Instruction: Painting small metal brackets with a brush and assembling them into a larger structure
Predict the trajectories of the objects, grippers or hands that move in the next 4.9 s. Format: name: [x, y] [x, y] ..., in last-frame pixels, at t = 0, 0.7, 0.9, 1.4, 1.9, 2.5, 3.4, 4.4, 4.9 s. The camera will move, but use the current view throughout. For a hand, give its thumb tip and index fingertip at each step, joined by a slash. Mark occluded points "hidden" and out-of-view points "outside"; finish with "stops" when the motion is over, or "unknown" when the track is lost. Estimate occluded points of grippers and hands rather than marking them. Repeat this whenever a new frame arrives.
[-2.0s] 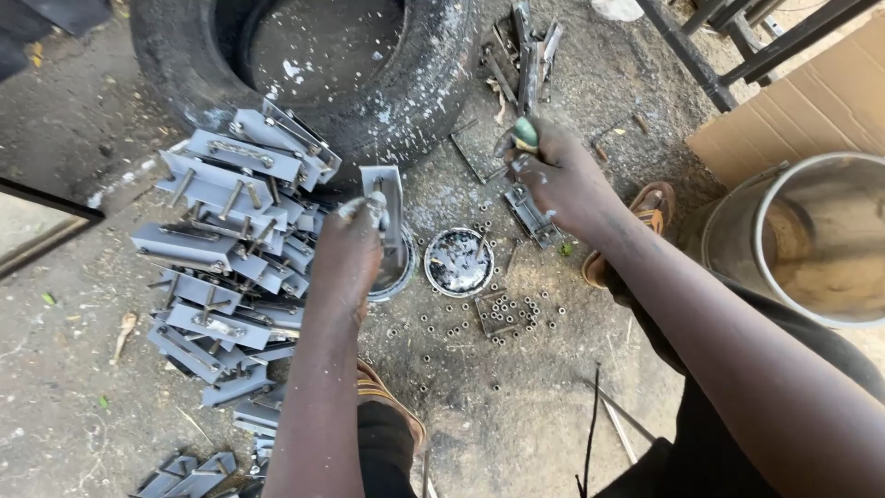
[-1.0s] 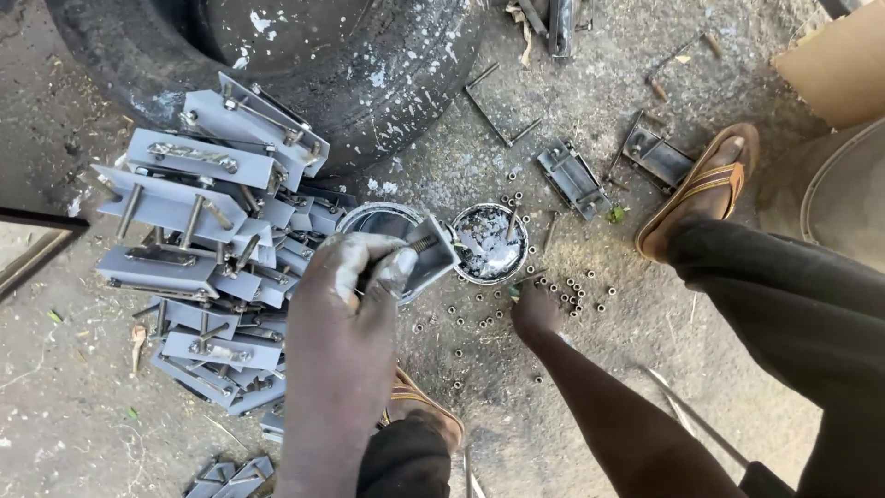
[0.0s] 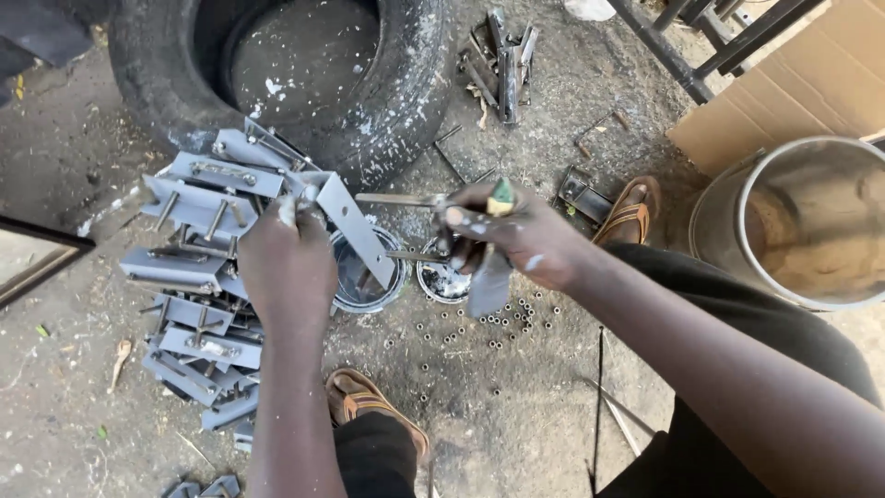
grey painted angle bracket: [353, 228] [353, 221] [356, 219] [397, 221] [397, 222] [411, 259] [404, 293] [163, 320] [158, 337]
square steel U-bolt: [431, 228] [413, 233] [411, 232] [417, 235] [412, 234] [414, 260] [388, 300] [142, 332] hidden
paintbrush with green-tipped handle: [494, 253] [475, 254] [477, 253] [473, 252] [470, 253] [480, 272] [460, 301] [171, 300] [501, 336]
left hand: [308, 223]/[309, 212] [302, 207]/[312, 209] [306, 208]/[316, 213] [364, 210]/[368, 216] [351, 208]/[366, 215] [352, 225]/[353, 220] [288, 272]/[295, 278] outside/[11, 304] [200, 223]/[214, 261]
right hand: [454, 218]/[438, 222] [424, 225]/[419, 231] [426, 225]/[420, 230] [424, 228]/[439, 209] [404, 251]/[403, 207] [421, 272]/[413, 246] [414, 294]/[408, 278] [167, 325]/[179, 282] [467, 311]/[476, 318]

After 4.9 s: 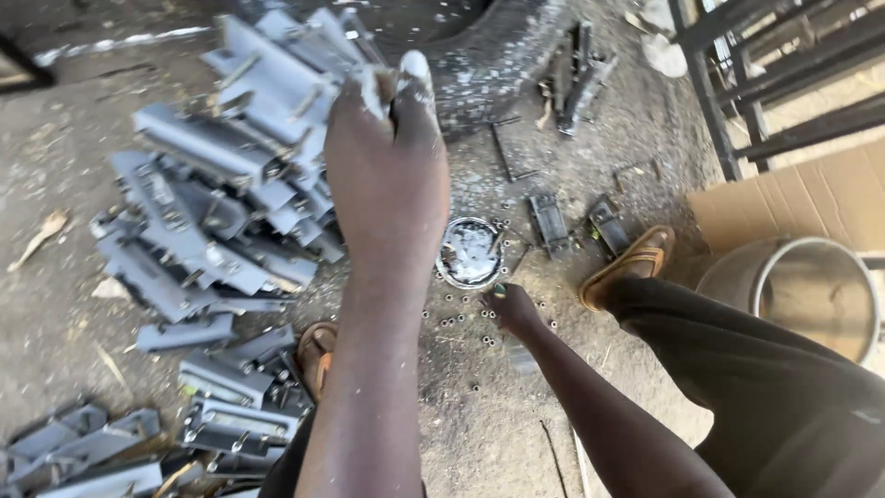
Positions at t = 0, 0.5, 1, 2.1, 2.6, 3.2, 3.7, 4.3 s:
paintbrush with green-tipped handle: [510, 329] [568, 235] [557, 277] hidden hidden hidden hidden hidden
unpainted steel bracket with bolts: [549, 221] [549, 221] [545, 229] [533, 196] [559, 212] [561, 221] [562, 219] [554, 221]
left hand: [406, 77]/[408, 129] [552, 151]/[547, 159] [556, 142]/[546, 156] [552, 145]/[546, 186] [575, 158]/[541, 152] [563, 160]/[563, 165] [562, 152]/[566, 162] [561, 156]/[557, 164]
right hand: [482, 295]/[490, 305] [564, 243]/[570, 227] [546, 240]/[546, 250] [492, 204]/[494, 190] [662, 219]/[640, 209] [706, 191]/[674, 163] [741, 183]/[716, 154] [696, 199]/[670, 150]

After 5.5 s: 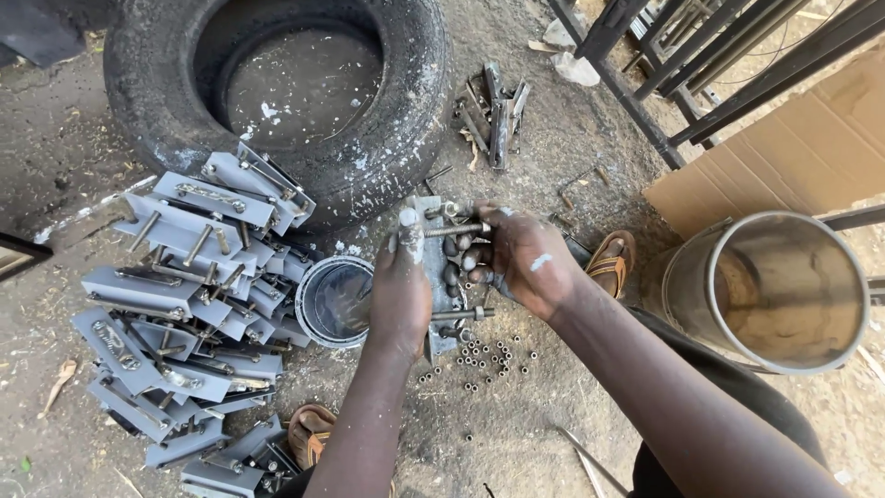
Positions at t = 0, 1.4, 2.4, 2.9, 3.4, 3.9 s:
unpainted steel bracket with bolts: [437, 277] [361, 260] [370, 266] [365, 252] [366, 252] [346, 262]
left hand: [420, 247]/[403, 225] [316, 225]/[337, 219] [333, 209]/[350, 204] [317, 198]/[347, 190] [303, 218]/[348, 200] [284, 253]/[320, 232]
right hand: [486, 215]/[474, 212] [460, 300]/[443, 306] [457, 285]/[434, 284] [439, 257]/[418, 245] [442, 259]/[418, 250] [438, 276]/[415, 274]

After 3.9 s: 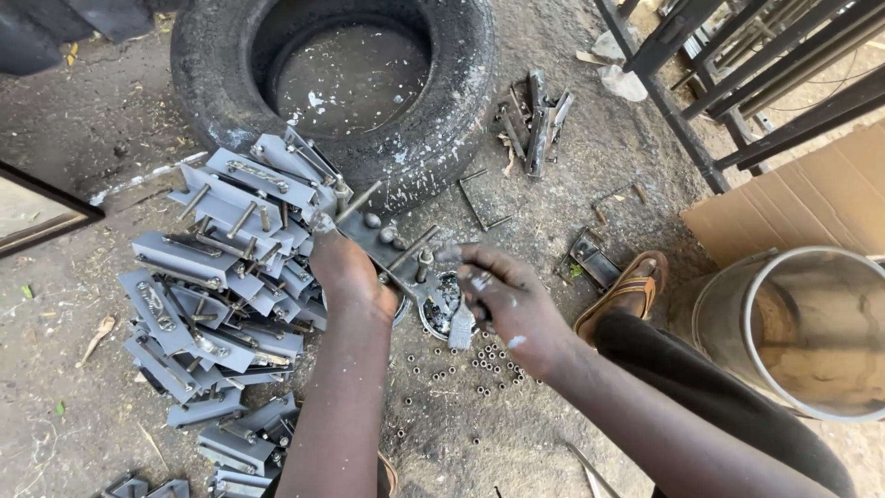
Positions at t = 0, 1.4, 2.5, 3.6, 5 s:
unpainted steel bracket with bolts: [380, 249] [354, 236] [356, 236] [381, 239] [387, 239]
left hand: [323, 233]/[359, 217] [316, 219]/[334, 205] [326, 244]/[339, 221] [339, 227]/[364, 211] [349, 219]/[360, 206]
right hand: [470, 272]/[447, 267] [416, 338]/[425, 263] [447, 329]/[431, 241] [408, 280]/[430, 196] [442, 273]/[419, 254]

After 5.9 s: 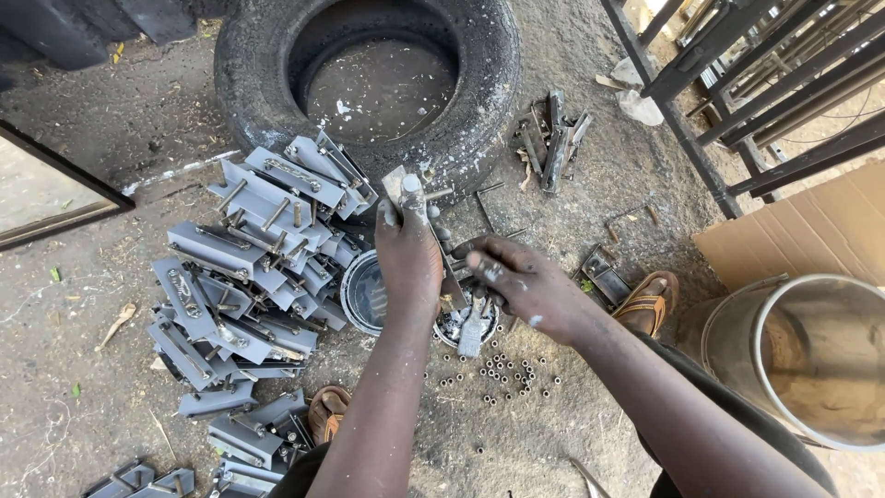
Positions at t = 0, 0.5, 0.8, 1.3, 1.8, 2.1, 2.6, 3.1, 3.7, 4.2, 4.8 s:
unpainted steel bracket with bolts: [429, 238] [493, 215] [483, 206] [484, 211] [493, 212] [498, 214] [503, 213] [499, 212] [460, 229] [437, 240] [482, 219]
left hand: [407, 196]/[420, 204] [479, 237]/[471, 206] [472, 240]/[463, 200] [486, 239]/[460, 205] [505, 227]/[472, 200] [501, 242]/[474, 208] [519, 235]/[485, 206] [502, 239]/[479, 199] [464, 261]/[436, 213] [439, 263]/[425, 229] [489, 246]/[469, 205]
right hand: [486, 273]/[464, 253] [556, 213]/[525, 200] [562, 214]/[527, 212] [564, 227]/[529, 218] [571, 214]/[534, 208] [563, 219]/[529, 220] [563, 212]/[530, 204] [523, 209]/[528, 193] [471, 207]/[499, 247] [469, 231]/[474, 250] [513, 223]/[512, 227]

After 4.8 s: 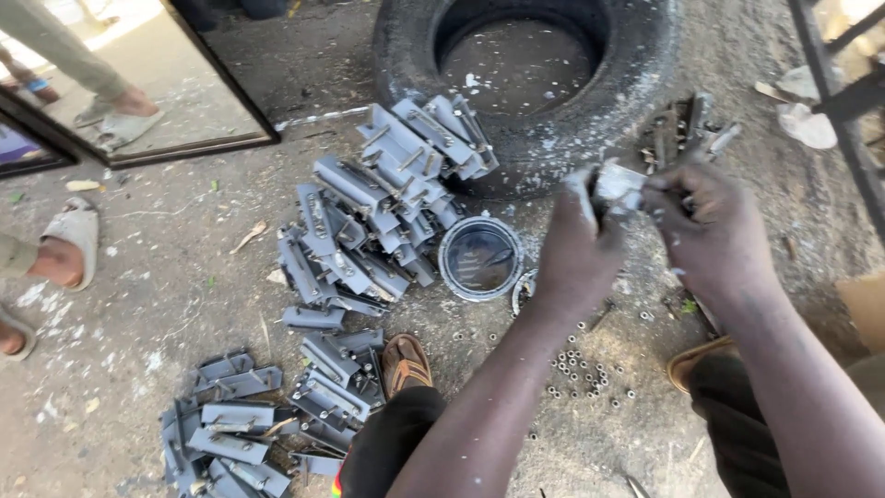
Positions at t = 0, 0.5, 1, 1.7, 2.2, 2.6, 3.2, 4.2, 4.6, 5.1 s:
unpainted steel bracket with bolts: [619, 188] [611, 195] [599, 191] [605, 197] [598, 201] [579, 220] [553, 230] [645, 221] [683, 220] [705, 234]
left hand: [622, 215]/[607, 174] [610, 209]/[601, 182] [619, 195]/[595, 175] [622, 201]/[601, 182] [611, 196]/[594, 180] [586, 186]/[575, 180] [507, 201]/[503, 203] [608, 173]/[610, 198] [594, 155]/[588, 146] [659, 216]/[655, 205]
right hand: [649, 200]/[648, 204] [651, 185]/[645, 160] [645, 198]/[639, 184] [640, 202]/[648, 179] [659, 180]/[662, 173] [678, 180]/[684, 175] [588, 244]/[576, 259] [625, 216]/[611, 226] [669, 218]/[657, 238] [692, 221]/[668, 221]

